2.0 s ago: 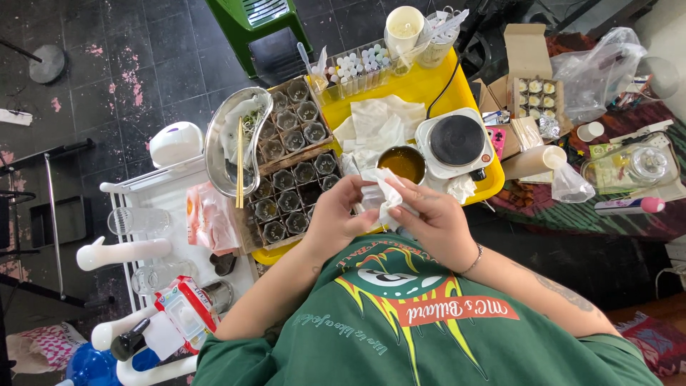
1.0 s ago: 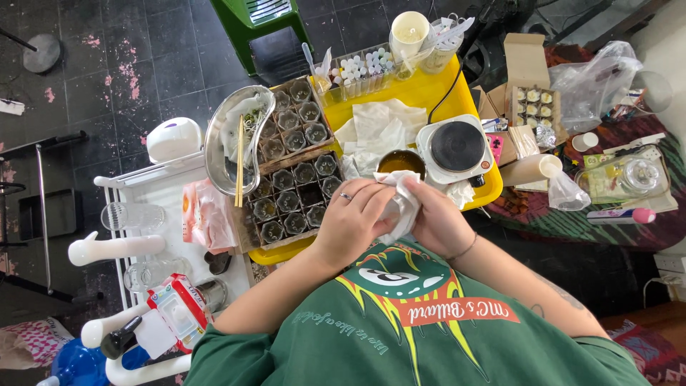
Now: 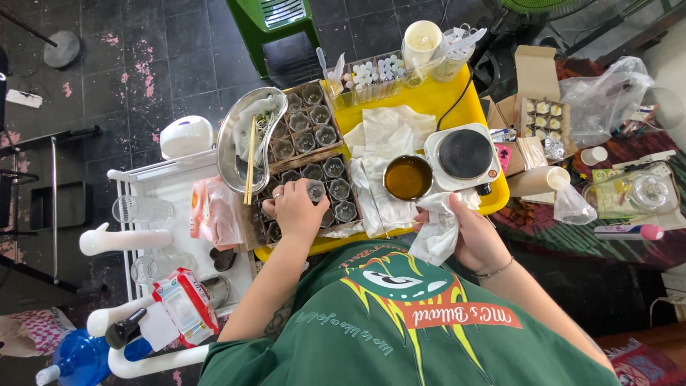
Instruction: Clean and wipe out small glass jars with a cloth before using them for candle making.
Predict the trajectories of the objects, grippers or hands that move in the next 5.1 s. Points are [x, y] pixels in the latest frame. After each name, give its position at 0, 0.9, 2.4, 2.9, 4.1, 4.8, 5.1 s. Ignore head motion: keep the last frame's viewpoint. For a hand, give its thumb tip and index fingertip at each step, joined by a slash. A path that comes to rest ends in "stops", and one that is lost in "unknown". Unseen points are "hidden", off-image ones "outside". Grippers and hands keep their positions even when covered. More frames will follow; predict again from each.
white wiping cloth: [435, 228] [436, 235] [411, 227] [417, 235] [421, 202] [445, 209] [450, 195]
small glass jar: [325, 218] [325, 218] [399, 216] [400, 214] [397, 202] [395, 202] [396, 212]
left hand: [325, 199]/[309, 185] [333, 227]/[310, 214] [407, 234]/[399, 198] [398, 230]/[397, 197] [399, 218]/[384, 186] [373, 198]/[395, 197] [372, 204]/[403, 204]
right hand: [453, 196]/[424, 205] [447, 205]/[423, 212] [430, 194]/[396, 193] [420, 202]/[406, 212] [428, 200]/[410, 179] [456, 199]/[453, 178] [475, 173]/[459, 161]

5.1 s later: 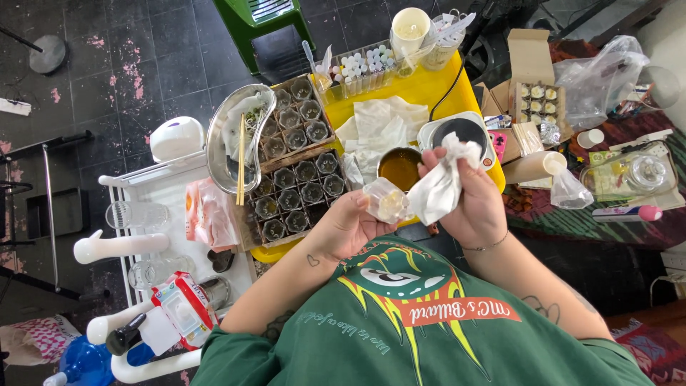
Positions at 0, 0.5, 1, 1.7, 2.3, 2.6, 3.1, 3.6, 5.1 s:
white wiping cloth: [442, 182] [419, 188] [405, 198] [395, 193] [389, 183] [396, 190] [417, 193] [386, 204] [408, 204]
small glass jar: [387, 202] [387, 200] [385, 201] [370, 206] [400, 216] [399, 214] [374, 206] [363, 215] [316, 207]
left hand: [361, 195]/[395, 194] [385, 203]/[398, 195] [387, 209]/[395, 189] [392, 213]/[381, 182] [403, 230]/[395, 197] [402, 225]/[396, 194] [378, 223]/[361, 193] [371, 226]/[354, 201] [262, 159]/[214, 145]
right hand: [465, 159]/[449, 148] [433, 175]/[439, 156] [415, 202]/[406, 186] [405, 211]/[395, 171] [408, 185]/[391, 190] [409, 184]/[384, 191] [435, 178]/[409, 187] [394, 198]/[380, 206] [416, 196]/[400, 203]

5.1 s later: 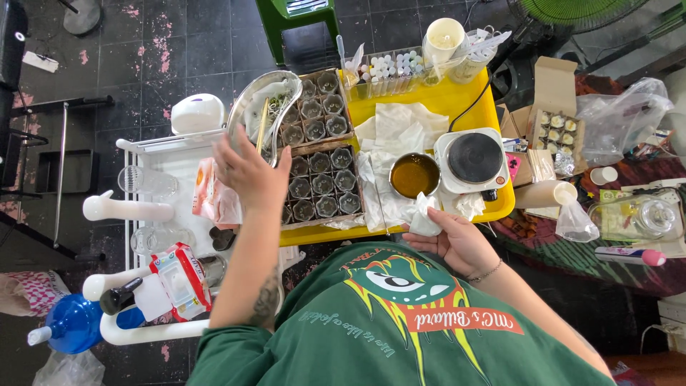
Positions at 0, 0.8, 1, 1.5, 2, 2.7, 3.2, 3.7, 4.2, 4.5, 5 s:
white wiping cloth: [424, 217] [440, 216] [440, 217] [437, 212] [437, 217] [438, 220] [415, 190] [418, 189] [445, 185] [450, 188] [432, 192]
small glass jar: [298, 166] [298, 166] [298, 166] [298, 166] [302, 165] [308, 162] [382, 187] [403, 205] [394, 191] [409, 187] [427, 199]
steel kidney dish with chopsticks: [260, 116] [285, 99] [281, 108] stops
left hand: [286, 150]/[243, 129] [299, 138]/[260, 77] [302, 131]/[264, 82] [316, 175]/[298, 169] [317, 171]/[300, 164] [319, 174]/[295, 169] [374, 202]/[363, 182] [407, 224]/[402, 188] [377, 190]/[391, 180] [390, 194]/[395, 182] [415, 215]/[411, 180]
right hand: [434, 210]/[416, 214] [451, 211]/[431, 215] [451, 211]/[433, 214] [448, 206]/[429, 210] [448, 211]/[431, 216] [449, 214]/[429, 218] [437, 187]/[407, 181] [426, 179]/[405, 186] [465, 181]/[433, 178] [465, 190]/[445, 174] [438, 194]/[424, 195]

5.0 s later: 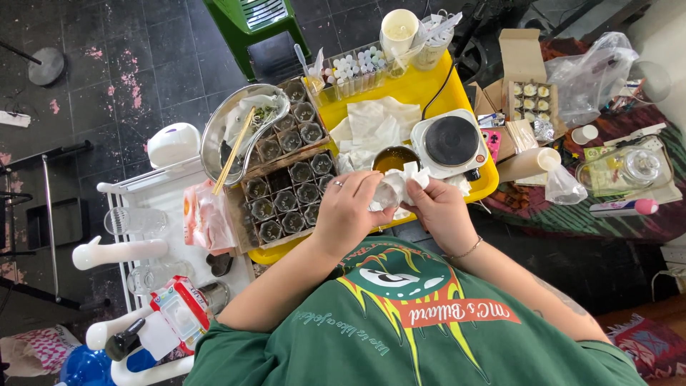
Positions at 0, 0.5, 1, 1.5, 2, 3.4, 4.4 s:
white wiping cloth: [407, 182] [439, 172] [406, 177] [419, 155] [422, 195] [414, 201] [423, 186]
small glass jar: [387, 193] [364, 188] [384, 187] [396, 200] [381, 201] [379, 206] [384, 209]
left hand: [392, 208]/[381, 175] [353, 186]/[369, 176] [374, 189]/[383, 181] [391, 210]/[396, 194] [357, 195]/[392, 188] [354, 210]/[387, 192] [366, 214]/[392, 198]
right hand: [413, 184]/[400, 187] [443, 181]/[424, 170] [406, 192]/[399, 180] [431, 153]/[411, 153] [429, 210]/[425, 186] [423, 213]/[412, 197] [428, 196]/[413, 179]

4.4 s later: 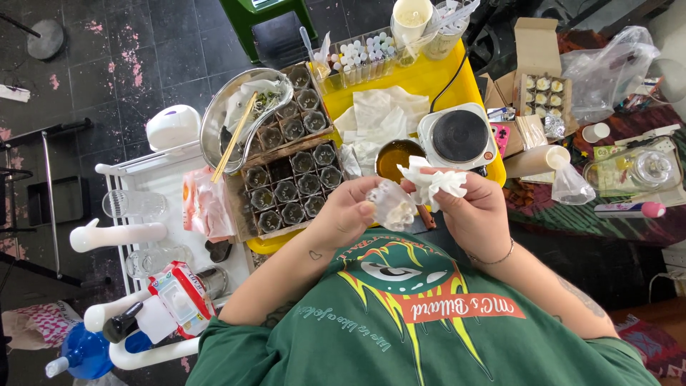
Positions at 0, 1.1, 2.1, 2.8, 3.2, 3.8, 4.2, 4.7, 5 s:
white wiping cloth: [433, 182] [411, 182] [412, 185] [404, 197] [432, 200] [428, 208] [425, 212] [428, 215] [435, 209]
small glass jar: [392, 205] [382, 194] [397, 200] [402, 218] [290, 179] [282, 171] stops
left hand: [373, 209]/[400, 193] [397, 208]/[395, 172] [406, 211]/[396, 180] [401, 235]/[403, 197] [307, 185]/[287, 169] [296, 178]/[276, 168] [302, 199]/[280, 187] [304, 197]/[276, 189] [300, 196]/[273, 192]
right hand: [438, 192]/[423, 175] [427, 195]/[414, 188] [423, 188]/[405, 175] [405, 190]/[394, 210] [434, 188]/[432, 208] [432, 198]/[430, 217] [428, 200]/[426, 221] [431, 201]/[430, 225] [440, 198]/[432, 215]

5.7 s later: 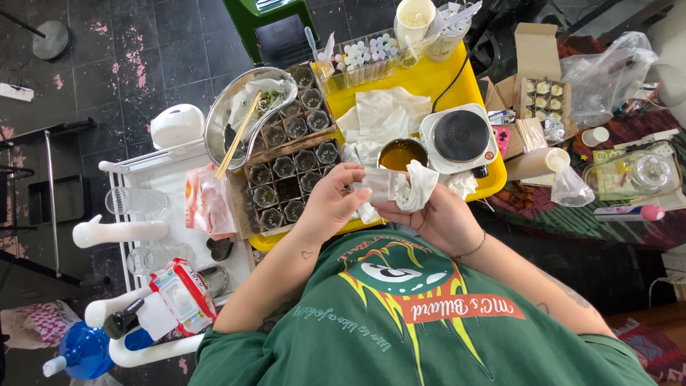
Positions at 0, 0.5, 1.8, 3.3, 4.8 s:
white wiping cloth: [416, 187] [420, 190] [407, 195] [429, 173] [401, 188]
small glass jar: [377, 184] [396, 188] [397, 199] [396, 199] [389, 193]
left hand: [368, 194]/[375, 184] [388, 208]/[385, 174] [393, 221]/[396, 189] [384, 199]/[403, 190] [393, 206]/[391, 177]
right hand: [421, 178]/[388, 174] [425, 184]/[399, 174] [416, 171]/[412, 189] [447, 156]/[423, 160] [407, 193]/[406, 189]

